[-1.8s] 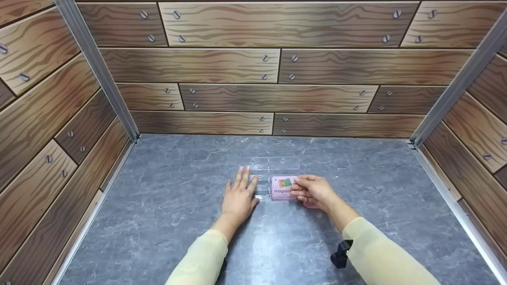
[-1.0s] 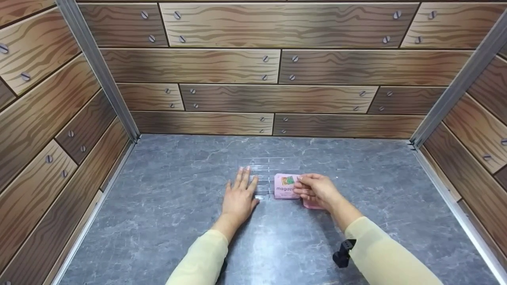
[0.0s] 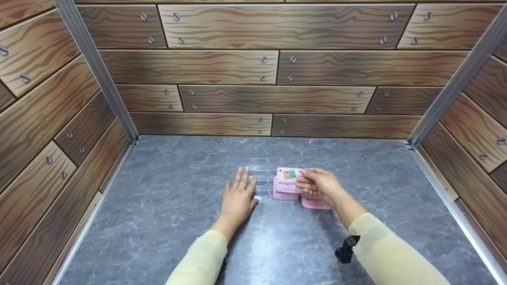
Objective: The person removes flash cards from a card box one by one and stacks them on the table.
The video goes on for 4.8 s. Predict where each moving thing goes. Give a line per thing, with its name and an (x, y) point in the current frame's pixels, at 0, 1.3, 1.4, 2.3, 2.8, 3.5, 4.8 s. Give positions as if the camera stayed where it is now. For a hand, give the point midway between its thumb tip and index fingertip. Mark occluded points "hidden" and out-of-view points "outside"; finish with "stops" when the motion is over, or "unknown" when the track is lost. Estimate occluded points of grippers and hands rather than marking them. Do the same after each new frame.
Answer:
pink "magazine" flash card: (289, 180) (312, 173) (316, 174) (320, 188) (319, 192) (317, 194) (315, 197)
right hand: (308, 174) (330, 169) (334, 170) (337, 182) (335, 185) stops

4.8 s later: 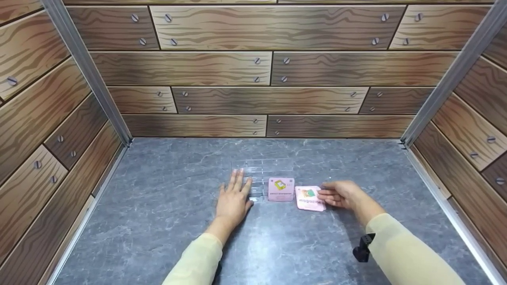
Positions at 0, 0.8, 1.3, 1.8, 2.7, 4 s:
right hand: (328, 188) (324, 178) (310, 179) (302, 181) (298, 183) (303, 178)

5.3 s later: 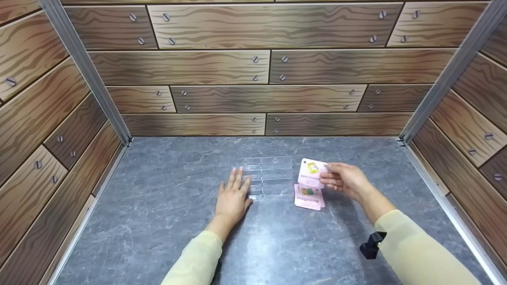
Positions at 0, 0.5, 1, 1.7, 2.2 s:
pink flash card with yellow picture: (312, 173) (315, 179) (313, 188) (311, 193) (309, 193)
right hand: (331, 169) (333, 174) (329, 182) (325, 189) (324, 190)

